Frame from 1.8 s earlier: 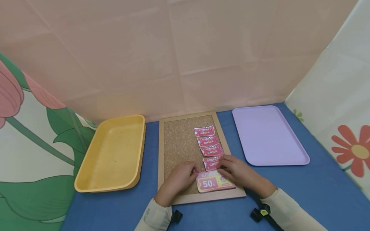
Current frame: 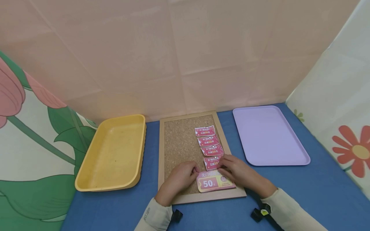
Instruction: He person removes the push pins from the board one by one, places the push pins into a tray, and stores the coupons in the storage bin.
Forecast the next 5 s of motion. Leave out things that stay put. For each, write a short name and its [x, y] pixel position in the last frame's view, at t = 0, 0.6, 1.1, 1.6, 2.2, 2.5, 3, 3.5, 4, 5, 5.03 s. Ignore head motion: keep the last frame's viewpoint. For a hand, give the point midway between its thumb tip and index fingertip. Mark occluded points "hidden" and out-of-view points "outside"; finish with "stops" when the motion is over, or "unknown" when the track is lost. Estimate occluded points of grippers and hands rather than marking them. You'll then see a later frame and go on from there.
large pink and yellow 50 coupon: hidden [216, 180] [216, 181] [216, 182] [206, 178] [190, 169] [136, 139] [119, 145] [116, 155] [123, 160] [123, 160]
small metal push pin: [218, 169] [218, 169] [218, 168] [218, 167] [222, 161] [235, 155] [262, 146] [266, 144] [266, 148] hidden hidden
right hand: [225, 170] [225, 170] [225, 169] [225, 169] [230, 164] [243, 157] [270, 148] [273, 146] stops

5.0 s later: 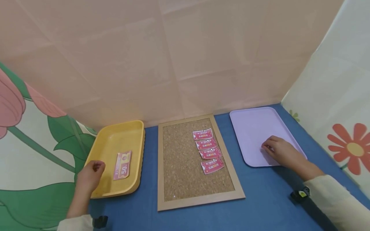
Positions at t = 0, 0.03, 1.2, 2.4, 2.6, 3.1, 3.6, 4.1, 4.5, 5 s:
left hand: [110, 165] [111, 164] [203, 160] [209, 166] stops
right hand: [270, 148] [270, 148] [225, 152] [221, 159] stops

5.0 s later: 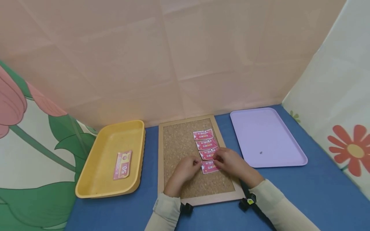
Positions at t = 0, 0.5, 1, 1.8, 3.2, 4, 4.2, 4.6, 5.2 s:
small pink coupon: [212, 167] [211, 167] [211, 166] [212, 167] [211, 166] [212, 165] [212, 166] [211, 167] [198, 158]
small metal push pin: [214, 160] [214, 160] [214, 159] [214, 159] [214, 159] [215, 156] [216, 155] [216, 154] [226, 147]
left hand: [209, 165] [208, 165] [208, 165] [208, 165] [208, 164] [208, 165] [207, 165] [207, 165] [194, 157]
right hand: [220, 161] [221, 161] [221, 161] [220, 160] [220, 160] [221, 158] [222, 157] [223, 155] [233, 148]

